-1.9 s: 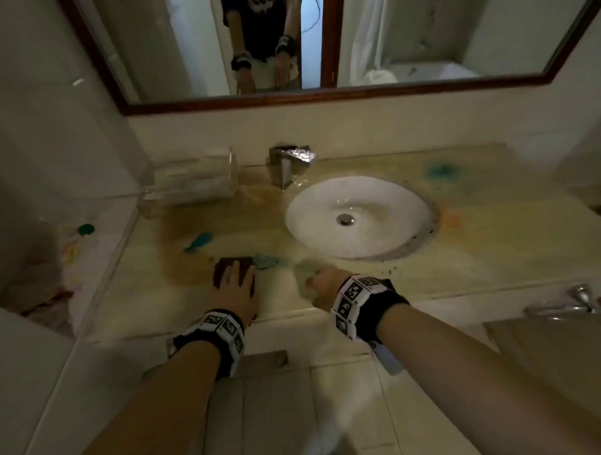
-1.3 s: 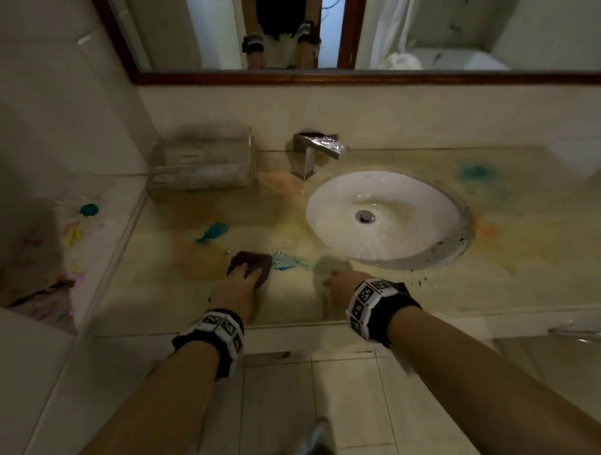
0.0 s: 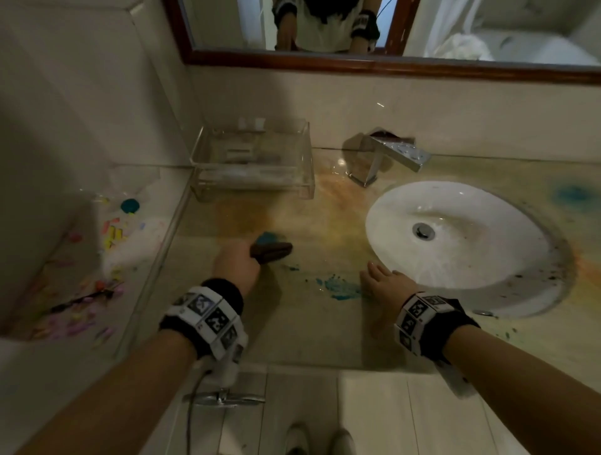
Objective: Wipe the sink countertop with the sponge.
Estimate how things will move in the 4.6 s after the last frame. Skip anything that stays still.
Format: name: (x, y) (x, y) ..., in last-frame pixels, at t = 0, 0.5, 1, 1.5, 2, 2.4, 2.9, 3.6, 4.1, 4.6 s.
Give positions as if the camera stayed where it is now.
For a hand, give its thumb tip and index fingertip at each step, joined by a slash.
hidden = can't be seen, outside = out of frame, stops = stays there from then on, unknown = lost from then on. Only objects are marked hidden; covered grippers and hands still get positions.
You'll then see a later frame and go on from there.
dark brown sponge cloth: (265, 252) (226, 246) (234, 228) (287, 245) (254, 205) (230, 204) (311, 226) (277, 234) (261, 236) (278, 283)
left hand: (247, 257)/(253, 237) (248, 264)/(234, 236) (231, 237)/(226, 216) (290, 262)/(293, 239) (253, 218)/(250, 197) (235, 225)/(234, 195) (309, 231)/(313, 217) (280, 247)/(282, 227) (270, 263)/(266, 225) (278, 309)/(278, 272)
right hand: (375, 321)/(359, 264) (371, 317)/(359, 264) (363, 302)/(360, 271) (357, 283)/(345, 243) (355, 283)/(344, 242) (352, 274)/(345, 243) (351, 271)/(346, 244) (353, 270)/(345, 245) (372, 275)/(365, 258) (370, 316)/(366, 270)

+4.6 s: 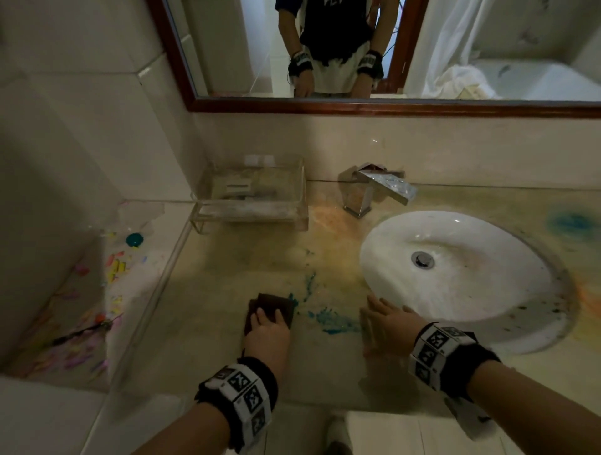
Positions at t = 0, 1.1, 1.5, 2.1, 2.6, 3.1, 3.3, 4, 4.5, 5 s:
dark brown sponge cloth: (269, 316) (339, 342) (269, 308) (315, 325) (308, 308) (317, 380) (336, 357) (300, 338) (402, 290) (291, 292)
left hand: (268, 343)/(271, 304) (328, 316)/(317, 317) (282, 317)/(274, 290) (269, 314)/(268, 275) (269, 358)/(257, 294) (275, 348)/(271, 287) (277, 347)/(272, 288) (272, 319)/(279, 283) (264, 320)/(277, 282) (269, 300)/(269, 268)
right hand: (360, 351)/(358, 303) (417, 345)/(389, 303) (396, 354)/(376, 310) (309, 325)/(306, 288) (310, 334)/(286, 307) (335, 415)/(302, 397) (347, 393)/(321, 364) (302, 362)/(277, 341) (391, 309)/(383, 272) (285, 319)/(272, 296)

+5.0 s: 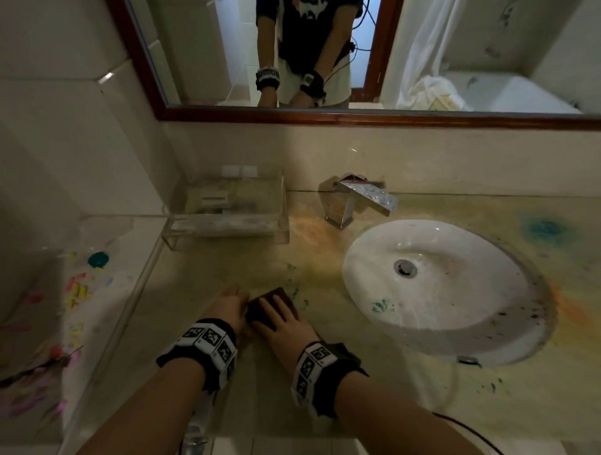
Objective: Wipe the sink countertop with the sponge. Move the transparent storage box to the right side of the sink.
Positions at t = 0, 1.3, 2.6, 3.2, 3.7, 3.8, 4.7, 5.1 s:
dark brown sponge cloth: (272, 311) (352, 277) (306, 242) (356, 247) (309, 298) (325, 287) (301, 315) (301, 315)
left hand: (249, 321)/(248, 285) (261, 304)/(245, 263) (278, 288)/(255, 243) (276, 287)/(257, 242) (272, 289)/(256, 250) (270, 289)/(255, 252) (246, 240)/(238, 236) (199, 200)/(182, 188)
right hand: (267, 342)/(252, 317) (341, 297)/(340, 256) (295, 253)/(288, 238) (348, 263)/(341, 233) (304, 328)/(299, 334) (319, 317)/(313, 324) (290, 290)/(282, 279) (275, 211)/(285, 183)

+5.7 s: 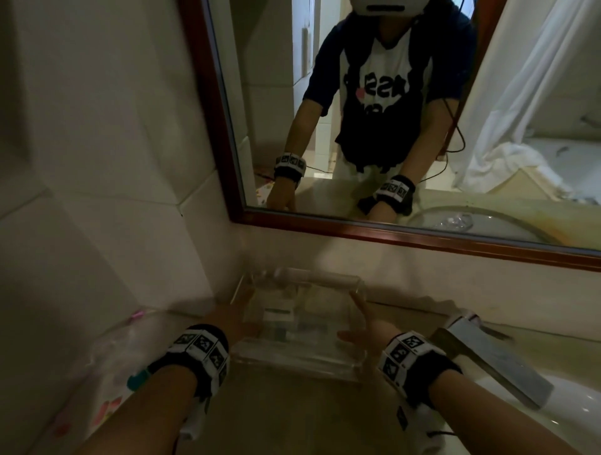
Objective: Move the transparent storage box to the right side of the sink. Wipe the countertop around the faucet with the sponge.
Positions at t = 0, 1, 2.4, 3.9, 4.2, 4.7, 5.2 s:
transparent storage box: (299, 324) (304, 341) outside outside outside outside hidden
left hand: (265, 323)/(246, 285) (276, 352)/(262, 293) outside outside outside outside outside
right hand: (342, 332)/(355, 291) (340, 361)/(357, 313) outside outside outside outside outside

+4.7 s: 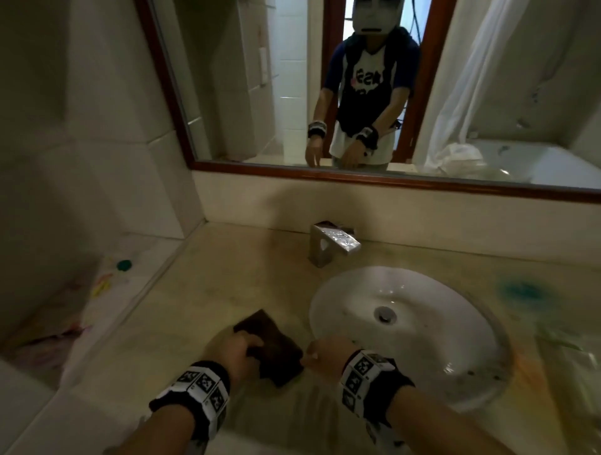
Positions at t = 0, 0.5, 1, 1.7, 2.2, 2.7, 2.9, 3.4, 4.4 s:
dark brown sponge cloth: (270, 348) (274, 342) (258, 267) (220, 245) (253, 254) (274, 241) (280, 245) (292, 276) (300, 270)
left hand: (255, 352)/(263, 340) (264, 316)/(274, 296) (257, 240)/(256, 235) (218, 227)/(214, 217) (248, 247)/(255, 233) (269, 227)/(274, 219) (274, 236)/(282, 224) (281, 264)/(298, 253) (295, 264)/(304, 249)
right hand: (302, 356)/(316, 359) (271, 328)/(279, 325) (287, 260)/(289, 248) (298, 264)/(296, 258) (298, 278)/(296, 272) (301, 287)/(297, 284) (304, 290)/(297, 285) (312, 292)/(302, 290) (311, 296)/(308, 288)

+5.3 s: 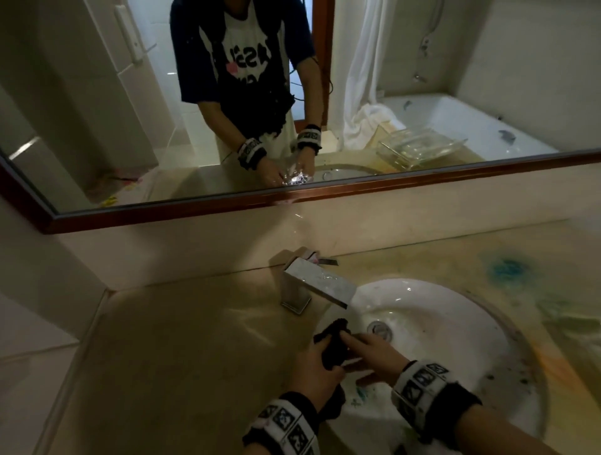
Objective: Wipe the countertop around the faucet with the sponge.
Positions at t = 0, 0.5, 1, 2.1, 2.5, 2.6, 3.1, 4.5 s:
dark brown sponge cloth: (332, 356) (394, 304) (356, 264) (338, 279) (300, 346) (304, 368) (311, 328) (351, 391)
left hand: (340, 365)/(341, 331) (321, 330)/(316, 331) (292, 333)/(268, 300) (292, 350)/(270, 306) (272, 369)/(270, 308) (266, 369)/(269, 309) (260, 370)/(264, 310) (267, 328)/(264, 313)
right hand: (336, 337)/(335, 349) (400, 285)/(393, 277) (360, 250)/(354, 248) (330, 309)/(322, 284) (320, 374)/(294, 366) (326, 374)/(307, 387) (316, 337)/(304, 334) (356, 372)/(341, 388)

